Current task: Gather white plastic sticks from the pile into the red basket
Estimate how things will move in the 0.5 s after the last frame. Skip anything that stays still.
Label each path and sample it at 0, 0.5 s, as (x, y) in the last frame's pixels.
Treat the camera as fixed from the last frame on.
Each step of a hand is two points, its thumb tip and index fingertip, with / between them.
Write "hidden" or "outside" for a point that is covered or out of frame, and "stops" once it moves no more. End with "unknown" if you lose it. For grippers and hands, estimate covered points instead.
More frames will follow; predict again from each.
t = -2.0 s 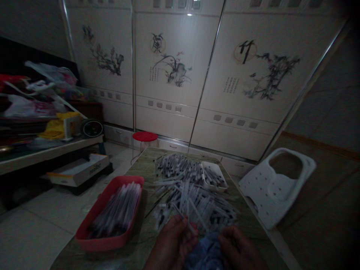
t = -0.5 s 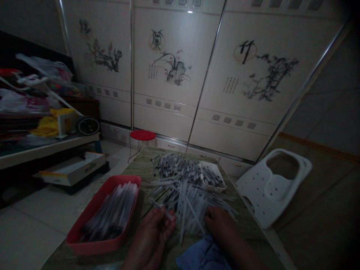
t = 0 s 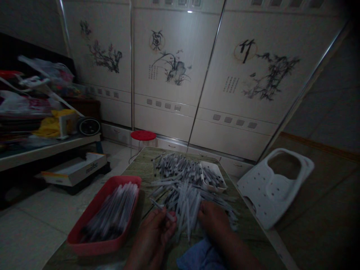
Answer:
right hand: (202, 211)/(200, 215) (220, 214)/(215, 213)

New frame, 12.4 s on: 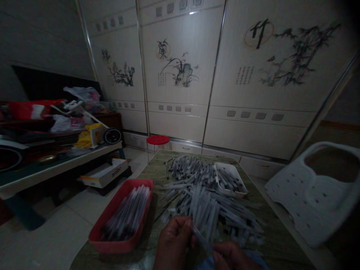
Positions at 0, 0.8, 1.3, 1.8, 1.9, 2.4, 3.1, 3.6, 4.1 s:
translucent white pen barrel: (202, 239) (206, 226) (154, 194) (129, 198) hidden hidden hidden hidden hidden
left hand: (192, 220)/(193, 226) (199, 225)/(198, 222) (165, 207)/(167, 203) (129, 200)/(128, 194) (136, 200)/(134, 192) (185, 222)/(187, 218) (185, 229)/(187, 221) (184, 215)/(183, 209) (184, 215)/(181, 212)

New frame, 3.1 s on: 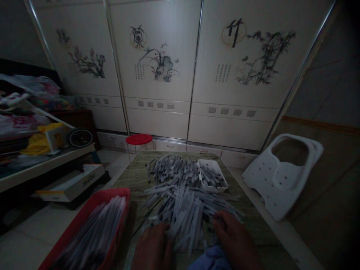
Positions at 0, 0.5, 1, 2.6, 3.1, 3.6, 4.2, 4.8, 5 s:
translucent white pen barrel: hidden hidden (165, 222) (186, 231) (199, 240) (188, 243) (182, 239) (190, 240) (194, 244)
left hand: (167, 240)/(170, 230) (165, 226)/(165, 217) (165, 226)/(163, 221) (174, 236)/(174, 239) unknown
right hand: (217, 221)/(213, 219) (216, 221)/(212, 217) (214, 218)/(210, 219) (244, 211)/(242, 222) (218, 221)/(216, 231) (214, 222)/(206, 217) (212, 229)/(211, 234) (212, 227)/(209, 229) (213, 233)/(209, 232)

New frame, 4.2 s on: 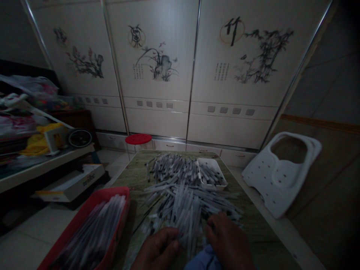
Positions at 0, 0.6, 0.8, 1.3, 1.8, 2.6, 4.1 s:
translucent white pen barrel: (181, 236) (189, 237) (193, 240) (198, 242) (198, 243) (199, 245) (199, 247)
left hand: (180, 242)/(183, 243) (183, 252)/(187, 247) (184, 256)/(189, 251) (188, 256)/(192, 253) unknown
right hand: (211, 226)/(210, 231) (210, 224)/(207, 226) (212, 229)/(208, 228) (215, 235)/(212, 235) (214, 237)/(211, 237) (210, 234)/(216, 246) (210, 231)/(218, 250)

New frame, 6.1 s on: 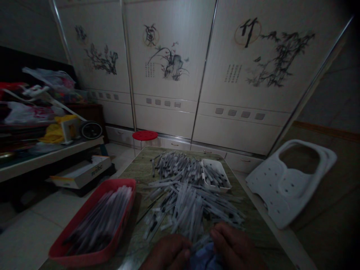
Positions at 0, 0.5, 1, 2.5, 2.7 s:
translucent white pen barrel: (201, 241) (204, 239) (205, 240) (206, 229) (204, 225)
left hand: (190, 254)/(192, 260) (192, 254)/(195, 254) (194, 257)/(196, 255) (172, 222)/(174, 215) (174, 225)/(176, 217)
right hand: (212, 231)/(216, 252) (214, 227)/(219, 249) (215, 225)/(215, 249) (231, 214)/(226, 224) (229, 216)/(224, 220)

